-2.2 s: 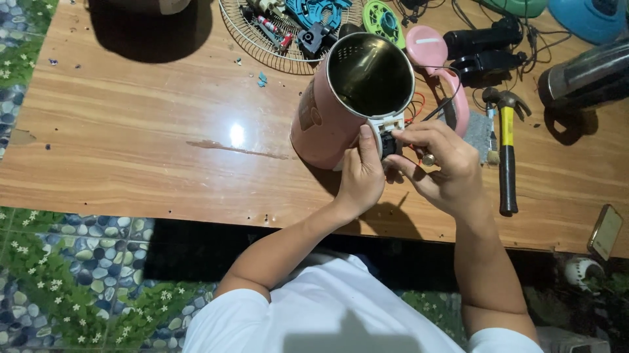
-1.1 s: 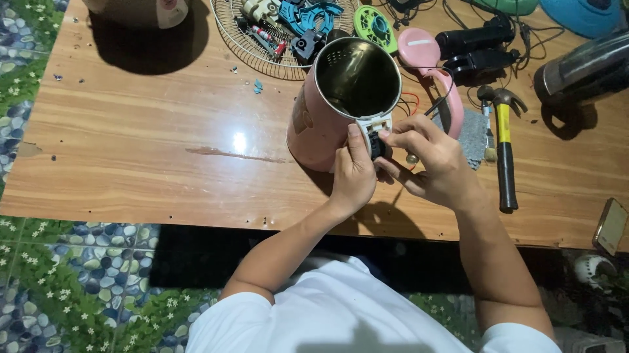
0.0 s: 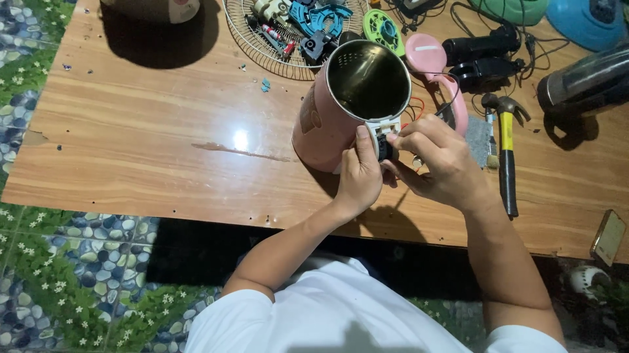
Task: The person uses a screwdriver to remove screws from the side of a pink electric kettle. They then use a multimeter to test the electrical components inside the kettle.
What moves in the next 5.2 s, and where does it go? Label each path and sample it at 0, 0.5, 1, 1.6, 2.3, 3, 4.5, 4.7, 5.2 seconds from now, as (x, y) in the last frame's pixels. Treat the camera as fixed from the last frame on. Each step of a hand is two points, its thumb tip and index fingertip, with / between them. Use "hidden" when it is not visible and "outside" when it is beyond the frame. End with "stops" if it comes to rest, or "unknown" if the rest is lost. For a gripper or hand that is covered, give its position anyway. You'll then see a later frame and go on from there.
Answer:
clear-handled tester screwdriver: (417, 161) (417, 157) (416, 158) (415, 159) (416, 161) (417, 156) (424, 153) (445, 149) (421, 156)
left hand: (363, 123)/(401, 179) (362, 124)/(399, 177) (364, 125)/(399, 176) (362, 124)/(398, 180) (361, 126)/(397, 182) (358, 124)/(396, 181) (360, 122)/(396, 178) (361, 111)/(401, 166) (364, 116)/(396, 130)
right hand: (383, 155)/(396, 145) (385, 153)/(396, 146) (384, 152)/(397, 147) (383, 153)/(395, 147) (383, 156)/(398, 148) (380, 158)/(396, 149) (386, 155)/(396, 135) (409, 153)/(415, 130) (386, 146)/(390, 121)

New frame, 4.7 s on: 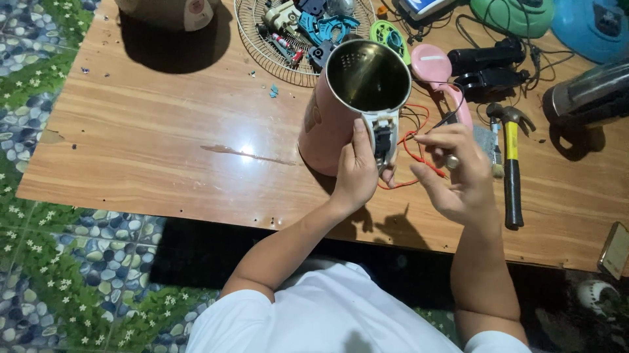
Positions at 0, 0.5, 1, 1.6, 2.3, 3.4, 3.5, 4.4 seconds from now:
clear-handled tester screwdriver: (444, 158) (420, 164) (419, 158) (487, 160) (446, 167) (444, 159) stops
left hand: (363, 119)/(401, 173) (366, 125)/(398, 139) (372, 114)/(389, 123) (353, 95)/(397, 131) (346, 93)/(395, 134) (352, 94)/(402, 127) (351, 95)/(402, 124) (353, 99)/(403, 134)
right hand: (409, 161)/(415, 139) (387, 154)/(390, 129) (384, 152)/(387, 130) (517, 148)/(505, 137) (434, 163)/(444, 162) (431, 156)/(460, 152) stops

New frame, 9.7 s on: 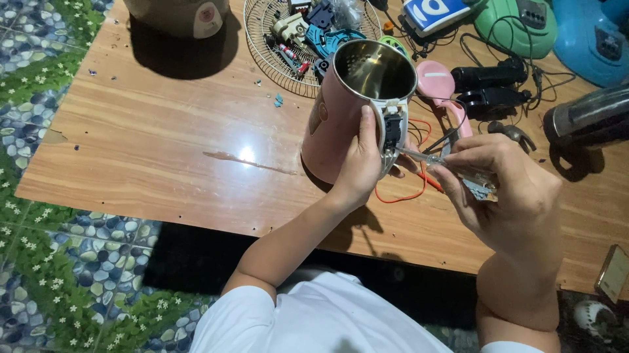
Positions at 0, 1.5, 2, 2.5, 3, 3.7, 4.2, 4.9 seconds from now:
pink electric kettle: (356, 110) (355, 112) (354, 112) (354, 112) (354, 110) (365, 116) (364, 124) (363, 124)
clear-handled tester screwdriver: (444, 166) (453, 152) (446, 155) (445, 157) (447, 161) (465, 174) (421, 169) (417, 173)
left hand: (366, 109)/(410, 138) (363, 110)/(411, 135) (365, 111)/(408, 129) (364, 110)/(411, 137) (364, 108)/(409, 135) (364, 116)/(407, 160) (372, 141)/(394, 153) (371, 137)/(396, 157)
right hand: (434, 168)/(460, 158) (440, 143)/(466, 136) (429, 154)/(455, 145) (433, 155)/(459, 148) (437, 162)/(464, 150) (451, 158)/(444, 161) (391, 157)/(392, 156) (387, 167)/(389, 161)

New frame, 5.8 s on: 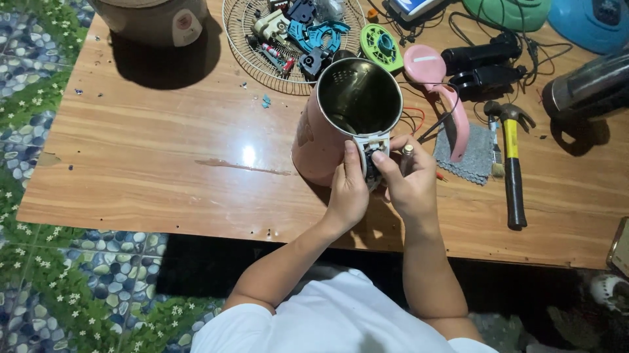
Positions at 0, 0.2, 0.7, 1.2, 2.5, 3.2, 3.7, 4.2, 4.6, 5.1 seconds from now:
pink electric kettle: (346, 121) (346, 120) (341, 115) (330, 111) (331, 104) (312, 92) (316, 96) (316, 96) (313, 116) (290, 133)
clear-handled tester screwdriver: (406, 161) (407, 162) (431, 162) (437, 184) (434, 187) hidden hidden (431, 214) stops
black multimeter with test leads: hidden hidden (397, 105) (397, 105) (397, 105) (379, 97) (378, 162) (355, 184) (323, 207) (323, 207)
left hand: (355, 134)/(386, 148) (355, 134)/(387, 147) (329, 126)/(381, 170) (306, 116)/(359, 155) (333, 120)/(383, 153) (305, 133)/(330, 131) (283, 192)/(311, 182) (300, 179)/(321, 163) (251, 191)/(271, 165) (209, 199)/(237, 177)
right hand: (382, 151)/(382, 152) (377, 159)/(381, 153) (415, 168)/(417, 146) (438, 190)/(432, 168) (419, 177)/(425, 165) (362, 115)/(390, 102) (367, 183)/(384, 151) (321, 173)/(329, 157) (328, 127)/(332, 132) (295, 121)/(301, 133)

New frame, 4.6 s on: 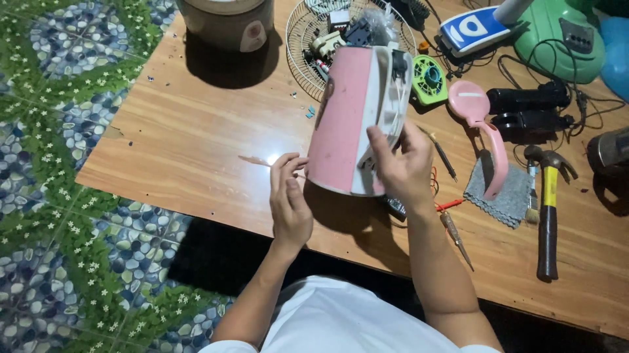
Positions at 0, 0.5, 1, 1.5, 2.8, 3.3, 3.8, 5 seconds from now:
pink electric kettle: (356, 122) (335, 131) (302, 105) (285, 86) (301, 94) stops
left hand: (290, 177)/(310, 160) (251, 180)/(277, 167) (239, 179)/(277, 176) (242, 195)/(282, 202) (266, 225)/(291, 248) (350, 222)/(342, 213) (392, 229)/(384, 176) (355, 219)/(344, 201)
right hand: (369, 131)/(372, 137) (342, 119)/(345, 131) (293, 65)/(294, 76) (278, 35)/(279, 50) (394, 155)/(396, 133) (391, 203)/(393, 195) (393, 207)/(402, 207) (428, 205)/(423, 192)

